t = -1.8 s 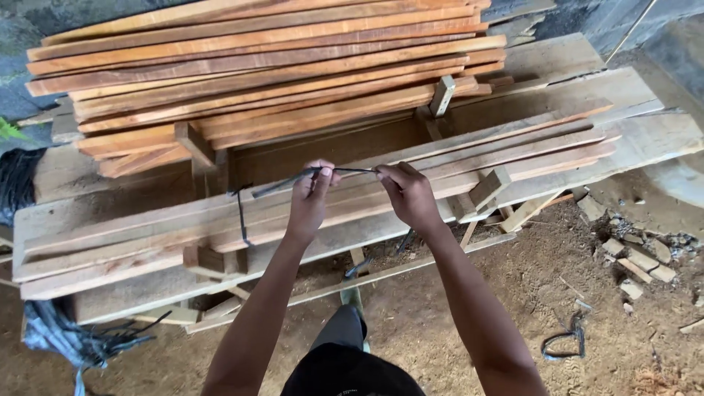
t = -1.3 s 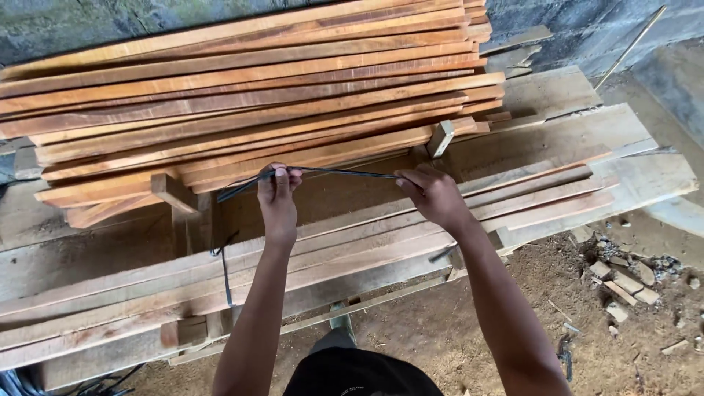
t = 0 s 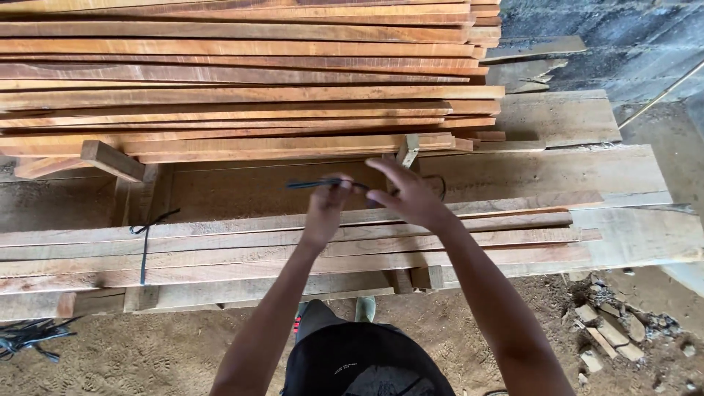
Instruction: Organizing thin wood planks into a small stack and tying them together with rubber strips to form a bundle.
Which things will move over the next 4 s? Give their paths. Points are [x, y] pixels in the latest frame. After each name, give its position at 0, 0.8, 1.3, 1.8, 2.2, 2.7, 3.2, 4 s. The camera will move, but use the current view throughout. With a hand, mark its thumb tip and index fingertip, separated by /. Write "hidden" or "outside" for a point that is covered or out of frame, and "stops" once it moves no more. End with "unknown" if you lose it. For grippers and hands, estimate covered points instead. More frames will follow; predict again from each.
black rubber strip: [361, 187] [379, 173] [377, 180] [416, 171] [409, 177] [382, 193] [387, 206] [386, 229]
left hand: [346, 182]/[349, 179] [330, 210]/[331, 205] [359, 255]/[355, 254] [352, 277]/[355, 272] [352, 257]/[359, 257] [359, 279]/[362, 278] [369, 289]/[374, 287] [381, 254]/[381, 260]
right hand: [371, 196]/[369, 162] [396, 165]/[389, 162] [381, 177]/[374, 181] [372, 192]/[373, 196] [369, 198]/[368, 196] [378, 195]/[379, 195] [390, 220]/[392, 220] [381, 259]/[375, 254]

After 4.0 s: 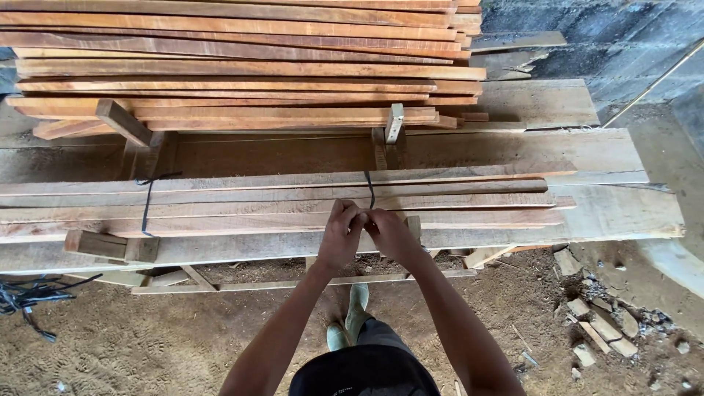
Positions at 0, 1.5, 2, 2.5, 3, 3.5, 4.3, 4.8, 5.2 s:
black rubber strip: [371, 194] [355, 196] [355, 202] [355, 202] [358, 202] [358, 204] [364, 199] [364, 198] [371, 196]
left hand: [364, 214]/[364, 221] [354, 177]/[349, 180] [357, 178]/[350, 184] [355, 178]/[349, 182] [361, 182]/[359, 178] [358, 165]/[365, 176] [363, 168]/[369, 171] [370, 174]/[369, 181] [377, 176]/[375, 180]
right hand: [365, 222]/[361, 220] [409, 166]/[411, 162] [405, 167]/[416, 184] [404, 168]/[408, 175] [366, 166]/[360, 160] [380, 156]/[369, 164] [392, 155]/[384, 158] [373, 172]/[370, 168] [385, 158]/[382, 167]

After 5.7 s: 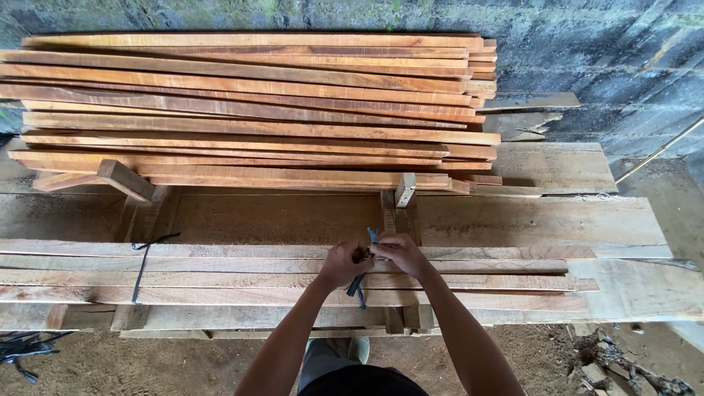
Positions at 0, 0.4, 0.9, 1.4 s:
left hand: [375, 258]/[365, 259] [371, 251]/[364, 258] [373, 255]/[360, 261] [369, 255]/[363, 238]
right hand: [372, 247]/[374, 256] [371, 242]/[376, 256] [371, 240]/[376, 256] [376, 244]/[370, 239]

